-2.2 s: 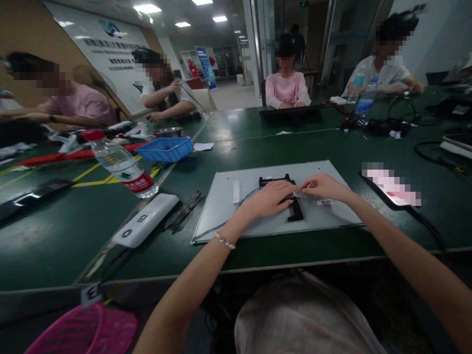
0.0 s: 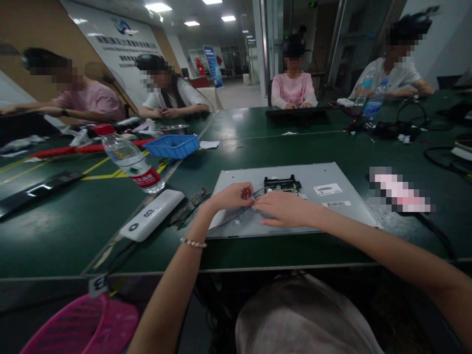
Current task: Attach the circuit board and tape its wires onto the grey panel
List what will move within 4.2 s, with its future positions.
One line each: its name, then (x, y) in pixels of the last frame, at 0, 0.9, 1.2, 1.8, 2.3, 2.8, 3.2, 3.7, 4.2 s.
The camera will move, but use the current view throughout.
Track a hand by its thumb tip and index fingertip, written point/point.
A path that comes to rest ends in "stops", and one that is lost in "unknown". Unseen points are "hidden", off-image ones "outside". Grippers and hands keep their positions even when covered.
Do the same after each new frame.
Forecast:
short white tape piece: hidden hidden hidden (304, 193) (304, 193) (304, 193) (304, 193) (304, 191) (315, 186)
left hand: (252, 203)/(252, 198) (254, 194)/(252, 197) (271, 218)/(277, 216) unknown
right hand: (263, 221)/(256, 213) (260, 231)/(261, 221) (261, 227)/(260, 220) (268, 216)/(261, 208) (270, 211)/(261, 204) (285, 190)/(277, 185) (309, 185)/(303, 184) (306, 198)/(301, 194) (318, 189)/(315, 183)

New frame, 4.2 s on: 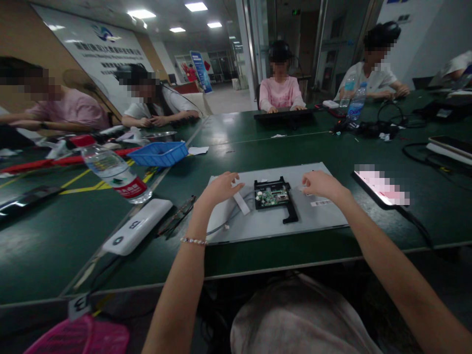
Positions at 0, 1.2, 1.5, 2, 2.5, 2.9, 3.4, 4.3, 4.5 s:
left hand: (242, 185)/(240, 181) (255, 186)/(256, 179) (257, 189)/(257, 184) (256, 188)/(257, 181) (248, 177)/(245, 190) (250, 178)/(245, 191) (248, 180)/(247, 193) (251, 181)/(254, 179) (249, 181)/(253, 176)
right hand: (306, 190)/(304, 185) (273, 181)/(272, 178) (264, 180)/(266, 183) (273, 173)/(271, 175) (289, 166)/(288, 171) (286, 171)/(286, 177) (282, 173)/(282, 178) (299, 185)/(293, 181) (300, 185)/(294, 181)

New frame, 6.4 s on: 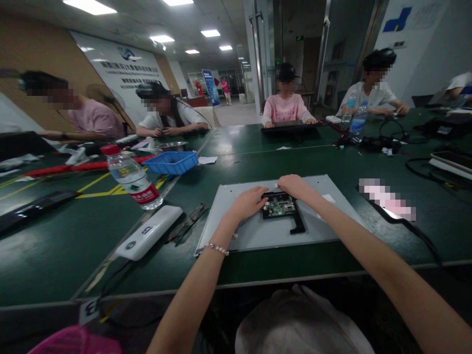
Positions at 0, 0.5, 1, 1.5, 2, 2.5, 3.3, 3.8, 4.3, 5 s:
short white tape piece: (311, 200) (311, 200) (311, 200) (311, 200) (311, 200) (312, 199) (308, 199) (298, 204) stops
left hand: (267, 198)/(269, 189) (267, 198)/(269, 189) (267, 198)/(269, 189) (267, 198)/(270, 189) (268, 198)/(270, 188) (268, 198)/(270, 190) (269, 198)/(270, 190) (291, 211)/(295, 198) (297, 217)/(300, 210) (292, 210)/(295, 198)
right hand: (281, 185)/(282, 187) (285, 189)/(282, 191) (285, 191)/(283, 192) (284, 191)/(283, 193) (298, 186)/(293, 185) (314, 198)/(311, 197) (311, 198)/(309, 197) (301, 204)/(301, 203) (301, 208)/(299, 205) (302, 199)/(300, 204)

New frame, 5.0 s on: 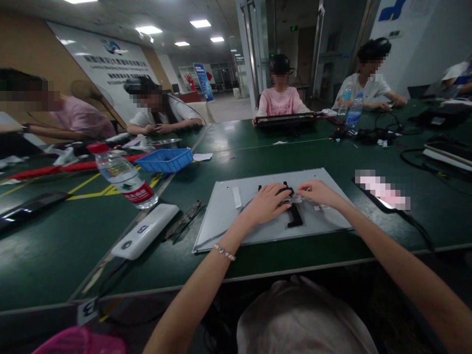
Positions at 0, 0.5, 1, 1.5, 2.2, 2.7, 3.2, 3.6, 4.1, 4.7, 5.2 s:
long white tape strip: (237, 197) (238, 200) (241, 196) (252, 208) (249, 210) (249, 209) (251, 212) (251, 212) (247, 206) (241, 204) (239, 202)
left hand: (288, 205)/(291, 193) (238, 190)/(239, 180) (238, 189)/(240, 189) (248, 196)/(247, 199) (246, 196)/(246, 194) (251, 209)/(250, 203) (249, 204)/(246, 202) (244, 204)/(245, 202) (244, 197)/(243, 192) (237, 192)/(241, 193) (234, 192)/(237, 190)
right hand: (298, 193)/(296, 198) (298, 190)/(296, 193) (297, 191)/(295, 194) (297, 191)/(295, 194) (289, 190)/(283, 189) (256, 230)/(254, 221) (255, 247)/(256, 226) (257, 247)/(260, 229) (281, 198)/(275, 195) (298, 200)/(293, 195) (298, 200)/(294, 194)

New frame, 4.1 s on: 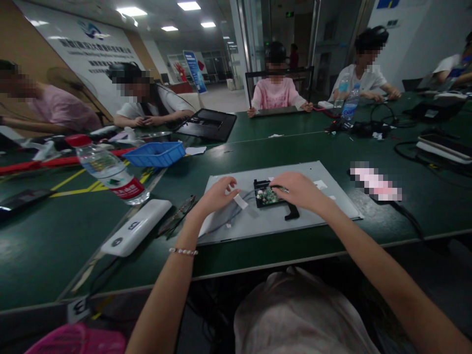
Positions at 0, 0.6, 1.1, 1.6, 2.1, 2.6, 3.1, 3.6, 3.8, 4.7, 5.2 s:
long white tape strip: (240, 201) (234, 198) (231, 196) (232, 198) (227, 190) stops
short white tape piece: (291, 193) (289, 192) (290, 190) (307, 186) stops
small white tape square: (271, 178) (271, 178) (271, 178) (271, 178) (271, 178) (271, 178) (271, 178) (293, 175) (292, 175) (291, 175) (278, 171)
left hand: (239, 192)/(238, 187) (230, 187)/(235, 188) (227, 186)/(231, 185) (231, 187)/(235, 181) (233, 189)/(237, 183) (233, 190)/(237, 185) (236, 193)/(239, 187) (236, 192)/(239, 187) (238, 190)/(240, 180) (267, 207)/(263, 175) (265, 208)/(263, 176)
right hand: (276, 191)/(270, 189) (293, 194)/(288, 189) (293, 194)/(289, 188) (311, 180)/(308, 177) (281, 202)/(275, 192) (276, 185)/(274, 179) (273, 180)/(272, 181) (296, 173)/(294, 174) (298, 170)/(294, 171) (294, 177)/(293, 177) (282, 171)/(279, 171)

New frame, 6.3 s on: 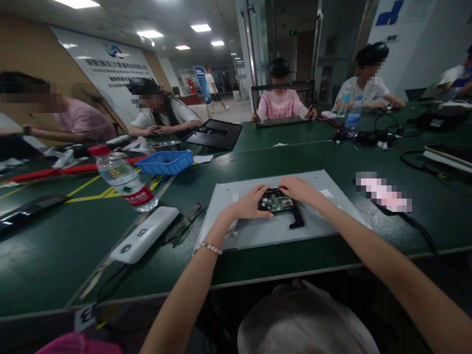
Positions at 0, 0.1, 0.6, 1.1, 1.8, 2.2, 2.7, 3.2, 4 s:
short white tape piece: (311, 197) (311, 197) (311, 197) (311, 198) (298, 201) stops
left hand: (272, 218)/(270, 185) (272, 218)/(270, 185) (272, 218)/(270, 186) (271, 218)/(270, 186) (271, 218)/(270, 186) (271, 218)/(269, 186) (271, 218)/(269, 186) (258, 195)/(255, 182) (237, 194)/(240, 192)
right hand: (281, 189)/(279, 191) (281, 189)/(279, 190) (310, 193)/(303, 188) (315, 195)/(309, 195) (297, 202)/(296, 200) (296, 202)/(293, 201) (294, 202)/(292, 203) (296, 193)/(293, 196) (297, 194)/(293, 196)

